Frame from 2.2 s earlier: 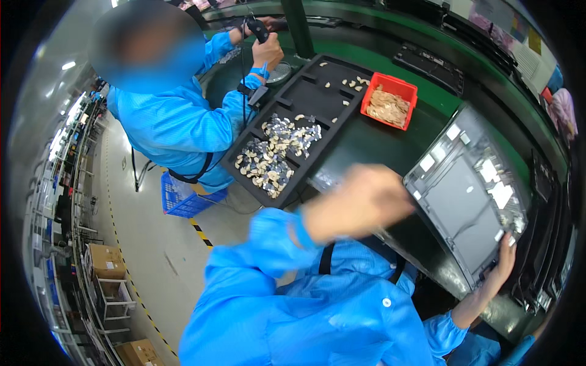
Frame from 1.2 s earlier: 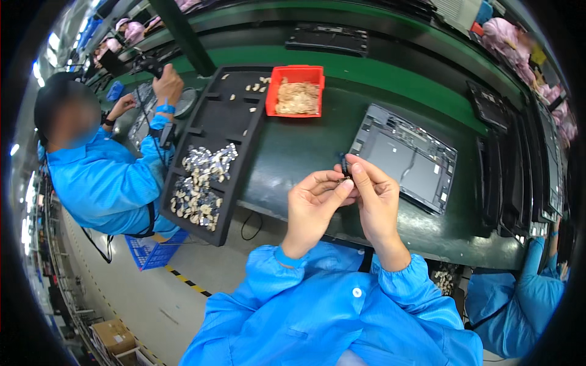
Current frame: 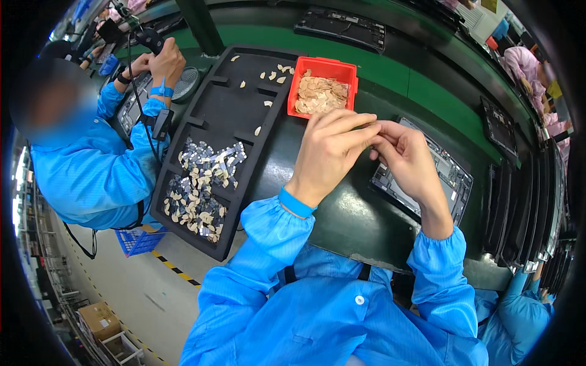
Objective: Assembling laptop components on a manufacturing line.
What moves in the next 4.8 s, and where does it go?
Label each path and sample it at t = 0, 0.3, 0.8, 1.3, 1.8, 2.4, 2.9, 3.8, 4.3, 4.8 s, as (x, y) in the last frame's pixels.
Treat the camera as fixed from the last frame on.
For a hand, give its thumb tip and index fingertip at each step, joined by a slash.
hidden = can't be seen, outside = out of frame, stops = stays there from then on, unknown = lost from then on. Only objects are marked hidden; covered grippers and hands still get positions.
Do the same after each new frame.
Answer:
open gray laptop chassis: (425, 174) (425, 174) (425, 174) (425, 174) (425, 174) (404, 232) stops
small black cable assembly: (375, 139) (372, 139) (366, 133) hidden hidden (440, 221) (435, 223) (434, 224) (442, 225) (448, 232)
left hand: (369, 138)/(375, 124) (368, 128)/(372, 116) (359, 121)/(364, 108) (368, 113)/(359, 105) (443, 173)/(451, 155) (414, 227)/(433, 216) (412, 229)/(430, 217) (412, 230)/(429, 217) (412, 227)/(430, 217) (436, 240)/(444, 231)
right hand: (371, 139)/(361, 128) (373, 140)/(361, 130) (369, 132)/(357, 118) (377, 128)/(373, 106) (466, 194)/(465, 182) (442, 218)/(441, 218) (439, 221)/(438, 222) (437, 221)/(436, 223) (450, 225)/(448, 226) (457, 224)/(449, 223)

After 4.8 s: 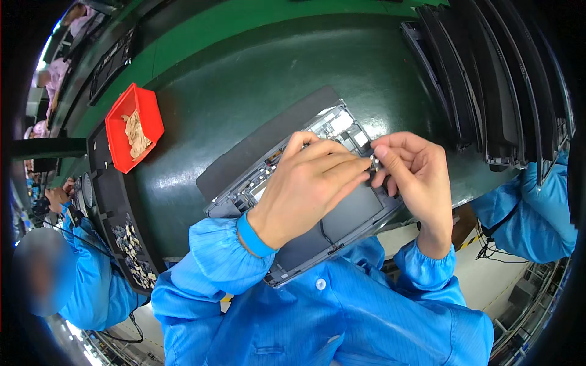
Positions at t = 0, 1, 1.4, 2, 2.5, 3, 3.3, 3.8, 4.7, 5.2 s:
open gray laptop chassis: (309, 192) (313, 190) (311, 189) (312, 189) (309, 188) (294, 181) (294, 194) (123, 38) (48, 154) (48, 154)
open gray laptop chassis: outside outside outside outside outside outside outside outside outside (317, 97)
left hand: (356, 184)/(361, 168) (358, 179)/(367, 163) (361, 173)/(366, 161) (365, 170)/(370, 158) (375, 202)/(368, 158) (358, 230)/(354, 167) (360, 237)/(356, 161) (307, 259)/(246, 165) (130, 225)/(127, 215) (136, 215)/(129, 207)
right hand: (380, 143)/(373, 145) (387, 149)/(381, 147) (378, 160)/(375, 158) (381, 164)/(377, 160) (379, 162)/(375, 159) (371, 142)/(381, 144) (375, 159)/(377, 154) outside outside (377, 116)/(397, 77)

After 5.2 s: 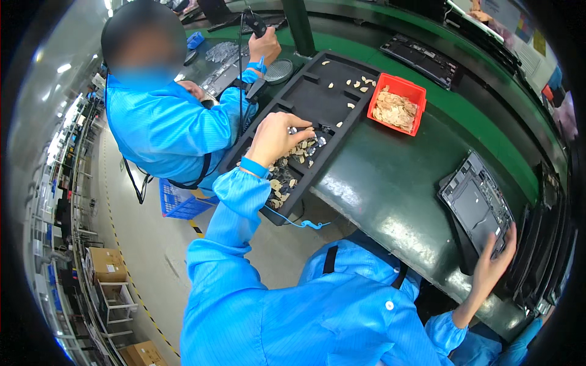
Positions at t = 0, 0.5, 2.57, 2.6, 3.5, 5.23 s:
open gray laptop chassis: (477, 203) (483, 207) (483, 207) (483, 207) (483, 207) (449, 247)
small black cable assembly: (299, 130) (317, 130) (426, 161) (425, 160) (450, 140) (474, 238)
left hand: (310, 138)/(307, 127) (312, 134)/(309, 125) (425, 148)/(427, 138) (425, 147)/(426, 138) (404, 105)/(394, 105) (449, 237)/(470, 233)
right hand: (493, 235)/(512, 224) (320, 137)/(321, 122) (432, 160)/(425, 147) (432, 159)/(424, 146) (444, 147)/(443, 135) (479, 236)/(475, 239)

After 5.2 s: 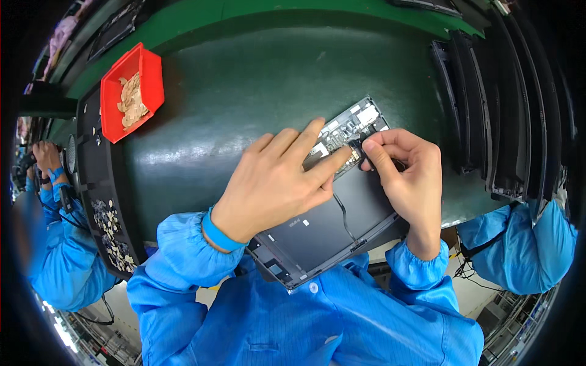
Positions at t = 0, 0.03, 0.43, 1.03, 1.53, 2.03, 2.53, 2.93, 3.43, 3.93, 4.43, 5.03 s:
open gray laptop chassis: (320, 194) (320, 193) (322, 191) (321, 191) (322, 191) (323, 199) (338, 201) (346, 196) (342, 194) (342, 194) (339, 194) (336, 194)
small black cable assembly: (361, 148) (360, 148) (358, 150) (358, 150) (358, 150) (378, 149) (391, 149) (391, 156) stops
left hand: (315, 174)/(345, 151) (314, 174)/(344, 151) (316, 176)/(344, 154) (316, 174)/(345, 154) (316, 175)/(343, 152) (327, 169)/(350, 148) (376, 166)/(384, 151) (374, 167)/(381, 157) (375, 169)/(384, 157) (381, 164)/(385, 150) stops
right hand: (368, 143)/(367, 146) (367, 144)/(367, 147) (367, 147)/(366, 148) (367, 147)/(367, 148) (365, 148)/(364, 151) (409, 129)/(400, 119) (418, 134)/(420, 119) (411, 139)/(412, 129) (405, 145)/(405, 135) (392, 164)/(394, 148) (405, 160)/(404, 148) (400, 164)/(400, 149)

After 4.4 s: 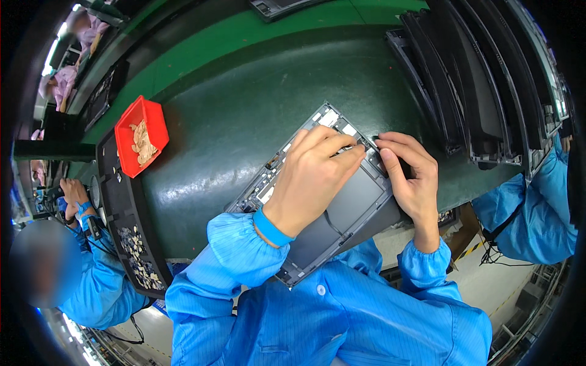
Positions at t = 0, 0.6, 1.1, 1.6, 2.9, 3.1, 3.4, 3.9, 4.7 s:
open gray laptop chassis: (313, 194) (313, 194) (312, 195) (312, 194) (84, 127) (112, 64) (83, 112) stops
open gray laptop chassis: (284, 7) (284, 7) (284, 7) (284, 7) (284, 7) (284, 7) (267, 0) (304, 54) (296, 131)
small black cable assembly: hidden hidden hidden hidden hidden hidden hidden (123, 178) (208, 183)
left hand: (357, 161)/(360, 150) (357, 159)/(360, 149) (358, 160)/(359, 151) (362, 160)/(362, 153) (271, 252)/(197, 171) (260, 222)/(218, 189) (266, 231)/(231, 199) (129, 180)/(121, 173) (197, 198)/(183, 182)
right hand: (382, 153)/(379, 141) (378, 158)/(375, 143) (378, 160)/(376, 144) (378, 160)/(376, 142) outside (203, 5)/(202, 9) outside (365, 38)/(375, 24) (219, 180)/(214, 165)

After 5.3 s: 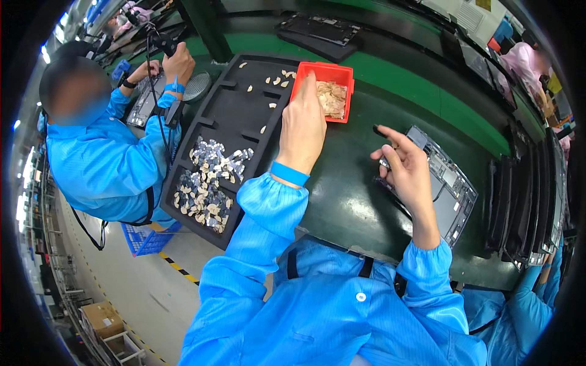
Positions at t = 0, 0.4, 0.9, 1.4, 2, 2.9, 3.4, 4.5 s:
open gray laptop chassis: (430, 186) (430, 186) (430, 186) (430, 186) (425, 191) (399, 229) (399, 229) (405, 226)
small black cable assembly: (384, 157) (380, 157) (366, 152) (375, 104) (465, 199) (439, 216) (439, 216) (456, 220)
left hand: (326, 115)/(326, 105) (370, 165)/(380, 150) (356, 150)/(364, 142) (341, 87)/(332, 80) (439, 172)/(452, 147) (406, 217)/(434, 210) (406, 217)/(435, 211) (444, 232)/(454, 224)
right hand: (383, 148)/(377, 134) (374, 163)/(369, 162) (360, 157)/(353, 162) (382, 125)/(377, 110) (465, 197)/(467, 189) (442, 211)/(441, 214) (442, 212)/(441, 213) (460, 216)/(457, 211)

